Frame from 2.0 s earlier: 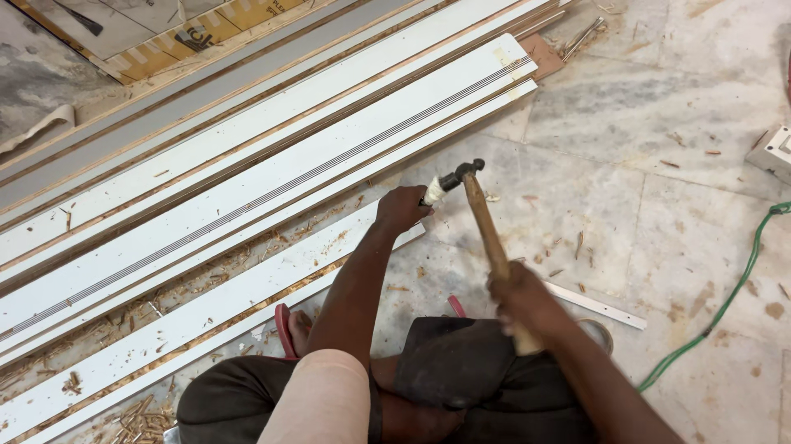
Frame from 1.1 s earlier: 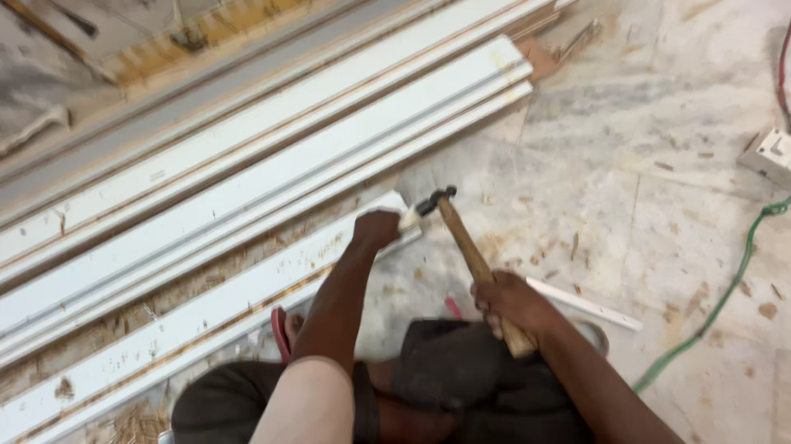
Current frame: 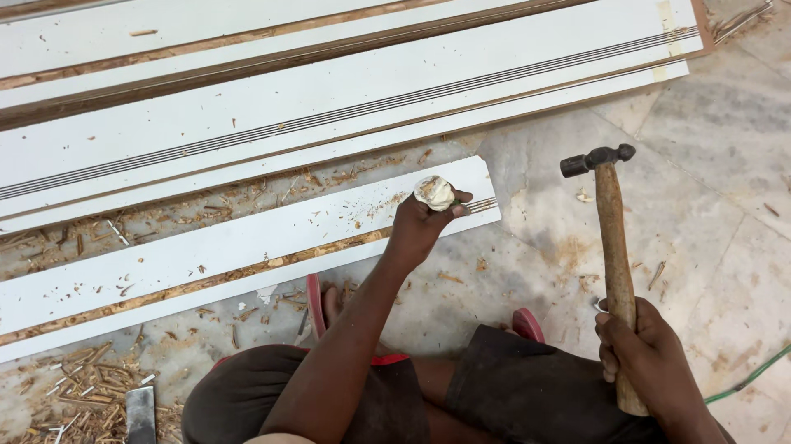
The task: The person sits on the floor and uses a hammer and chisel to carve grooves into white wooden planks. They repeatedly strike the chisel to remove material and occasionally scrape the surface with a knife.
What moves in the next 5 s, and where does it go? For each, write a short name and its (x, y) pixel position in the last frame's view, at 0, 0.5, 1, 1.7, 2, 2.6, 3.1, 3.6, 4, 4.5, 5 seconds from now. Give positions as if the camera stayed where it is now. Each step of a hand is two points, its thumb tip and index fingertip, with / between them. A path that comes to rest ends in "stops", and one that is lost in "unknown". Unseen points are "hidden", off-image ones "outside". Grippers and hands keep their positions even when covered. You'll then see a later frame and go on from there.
ball-peen hammer with wooden handle: (615, 261) (623, 261) (626, 259) (627, 255) (629, 259) (628, 266) (616, 262) (619, 283) (613, 334) (555, 306) (489, 316)
green chisel with white taped end: (441, 197) (402, 205) (362, 188) (399, 188) (404, 192) (431, 201) (427, 217) (428, 218) (429, 209) (431, 208) (447, 215)
left hand: (460, 208)/(460, 197) (421, 216)/(422, 211) (385, 193)/(373, 187) (411, 193)/(392, 166) (406, 197)/(392, 169) (438, 208)/(438, 185) (442, 216)/(439, 202) (441, 218)/(437, 204) (442, 209)/(440, 197) (441, 208)/(442, 197) (453, 220)/(454, 205)
right hand: (600, 314)/(599, 310) (607, 312)/(604, 308) (608, 312)/(606, 310) (612, 313)/(611, 308) (613, 312)/(612, 307) (610, 313)/(612, 311) (598, 316)/(602, 308) (587, 340)/(592, 324) (567, 396)/(564, 370) (526, 368)/(532, 358) (527, 400)/(543, 362)

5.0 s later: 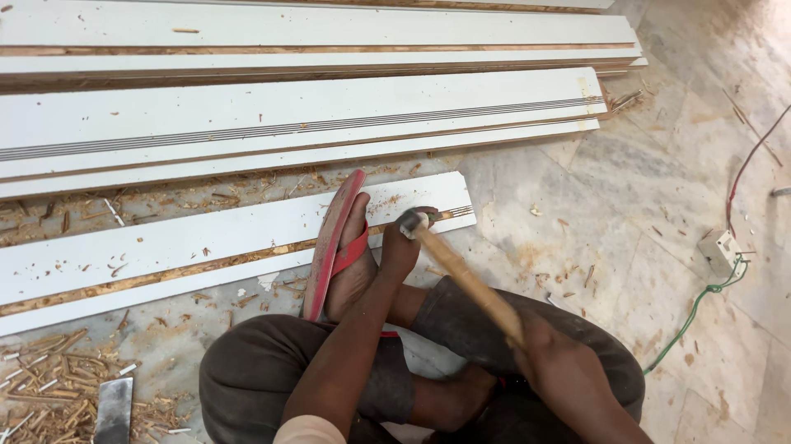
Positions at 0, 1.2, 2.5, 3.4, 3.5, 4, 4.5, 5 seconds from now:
ball-peen hammer with wooden handle: (476, 286) (481, 282) (467, 283) (459, 286) (425, 302) (394, 331) (397, 343) (423, 340)
left hand: (429, 225)/(430, 213) (430, 221)/(432, 213) (434, 220)/(432, 211) (438, 224)/(433, 212) (436, 223)/(434, 213) (433, 222)/(435, 214) (435, 227)/(433, 215) (423, 228)/(400, 203)
right hand: (512, 347)/(521, 313) (546, 332)/(539, 305) (519, 327)/(519, 311) (513, 338)/(517, 324) (497, 357)/(495, 338) (494, 371)/(484, 343) (509, 356)/(500, 330) (509, 394)/(504, 361)

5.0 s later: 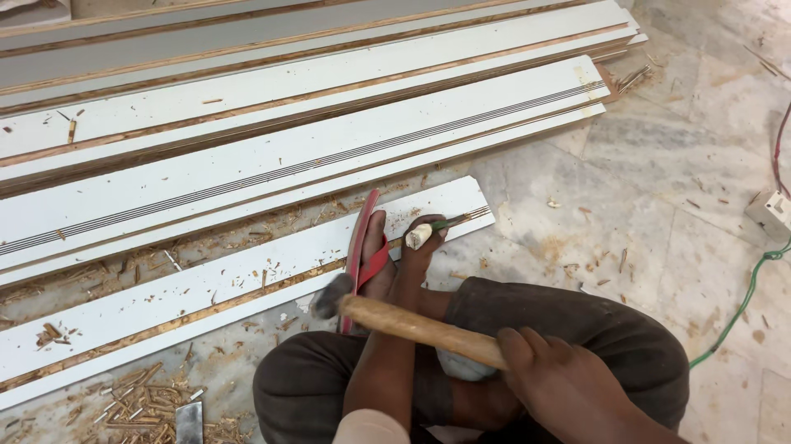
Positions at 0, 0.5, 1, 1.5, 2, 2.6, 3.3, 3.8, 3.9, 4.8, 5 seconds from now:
ball-peen hammer with wooden handle: (433, 333) (603, 303) (497, 297) (450, 284) (451, 288) (410, 301) (528, 254) (544, 242) (538, 248) (558, 239) (550, 239)
green chisel with white taped end: (436, 227) (428, 228) (439, 225) (434, 231) (447, 229) (442, 227) (445, 230) (415, 242) (422, 245) (419, 227) (420, 221)
left hand: (428, 238)/(404, 220) (419, 255)/(395, 237) (426, 242)/(414, 232) (439, 233)/(430, 232) (444, 230)/(438, 226) (443, 234)/(438, 228) (441, 237)/(417, 219) (410, 256)/(404, 242) (414, 261)/(410, 243) (416, 228)/(410, 220) (420, 222)/(410, 214)
right hand: (519, 371)/(509, 340) (630, 393)/(634, 378) (548, 358)/(551, 321) (516, 320)/(461, 279) (512, 322)/(462, 278) (487, 330)/(437, 293) (545, 304)/(548, 290) (543, 276)/(542, 275) (540, 277)/(538, 274) (552, 261)/(543, 263) (546, 263)/(539, 266)

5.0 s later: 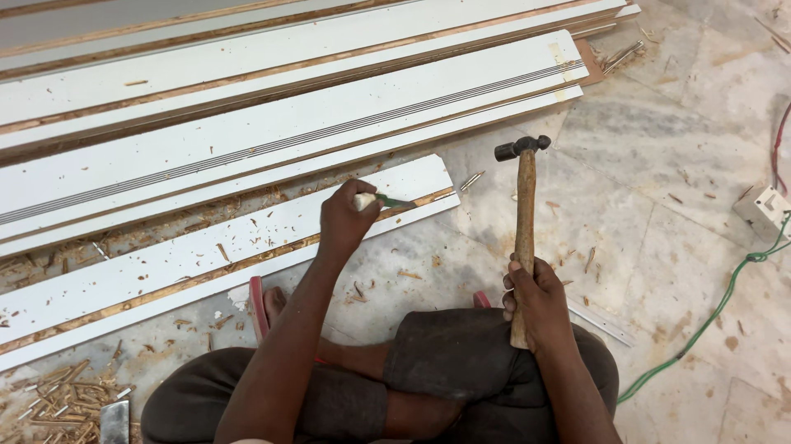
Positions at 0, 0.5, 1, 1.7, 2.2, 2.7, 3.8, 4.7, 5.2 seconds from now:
ball-peen hammer with wooden handle: (524, 234) (519, 235) (517, 234) (481, 226) (454, 243) (413, 237) (422, 224) (468, 177) (552, 219)
green chisel with white taped end: (382, 201) (366, 198) (364, 199) (370, 203) (391, 198) (404, 200) (387, 204) (453, 226) (448, 211)
left hand: (381, 203)/(372, 192) (401, 199)/(396, 185) (409, 200)/(410, 191) (418, 198)/(421, 192) (426, 201)/(426, 197) (428, 203)/(429, 193) (424, 208)/(425, 196) (423, 227)/(426, 211) (457, 244)/(470, 235)
right hand: (514, 262)/(509, 262) (509, 261)/(507, 262) (508, 264)/(507, 261) (490, 287)/(509, 275) (494, 298)/(514, 267) (470, 278)/(484, 240) (462, 247)/(475, 225) (501, 233)/(532, 212) (525, 248)/(522, 258)

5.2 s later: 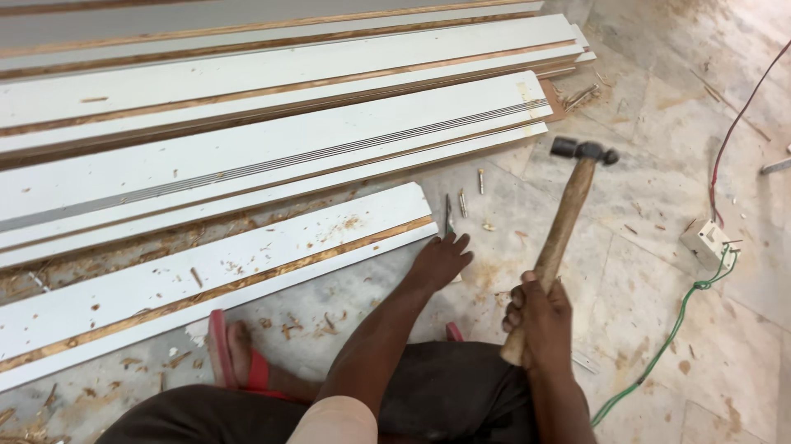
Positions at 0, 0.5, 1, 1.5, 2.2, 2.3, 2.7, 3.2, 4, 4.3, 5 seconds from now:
ball-peen hammer with wooden handle: (555, 244) (569, 251) (549, 254) (543, 253) (563, 253) (567, 252) (612, 245) (594, 259) (554, 271) (530, 286) (565, 279)
green chisel with white taped end: (450, 234) (534, 206) (452, 202) (458, 213) (502, 199) (504, 201) (502, 205) (503, 211) (499, 220) (490, 224) (508, 208)
left hand: (455, 264)/(468, 255) (500, 211)/(485, 220) (406, 213)/(411, 209) (413, 226)/(415, 224) (450, 221)/(446, 214) (449, 222)/(451, 216) (443, 223)/(438, 208) (444, 226)/(439, 211) (435, 229)/(432, 216) (427, 233)/(427, 218) (437, 218)/(438, 201)
right hand: (528, 273)/(525, 283) (549, 280)/(539, 287) (535, 279)/(527, 290) (532, 277)/(525, 288) (553, 280)/(539, 283) (557, 279)/(543, 283) (598, 283)/(588, 283) (586, 294)/(577, 292) (560, 305)/(553, 301) (533, 306)/(528, 310) (566, 298)/(561, 305)

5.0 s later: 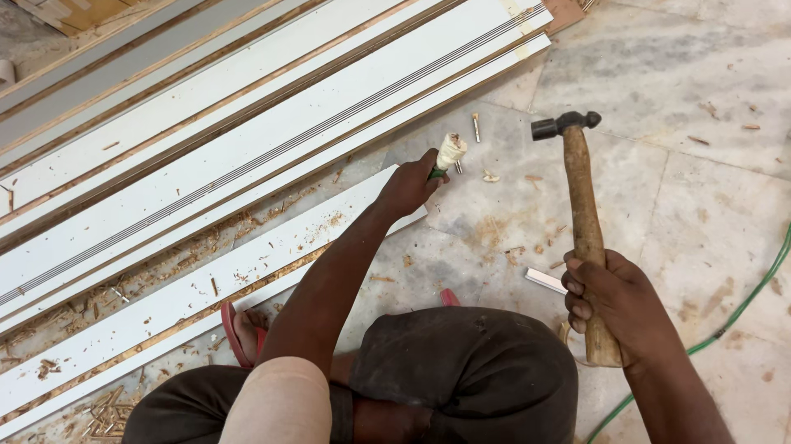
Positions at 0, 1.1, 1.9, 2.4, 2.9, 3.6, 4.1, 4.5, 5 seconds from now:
ball-peen hammer with wooden handle: (587, 232) (624, 230) (635, 233) (597, 234) (572, 258) (482, 264) (482, 264) (482, 264) hidden
green chisel with white taped end: (439, 170) (462, 169) (467, 175) (471, 177) (446, 188) (374, 243) (378, 250) stops
wide steel chisel with reddish-brown handle: hidden hidden hidden hidden hidden outside (181, 442) (210, 443) (244, 245)
left hand: (441, 182)/(439, 162) (468, 181)/(461, 165) (473, 185)/(465, 169) (472, 189)/(470, 170) (447, 196)/(443, 184) (383, 240)/(388, 227) (186, 408)/(167, 410) outside (288, 301)/(281, 288)
right hand: (571, 260)/(572, 268) (608, 262)/(601, 266) (620, 273)/(609, 268) (590, 274)/(584, 271) (565, 295)/(566, 299) (513, 330)/(517, 331) unknown

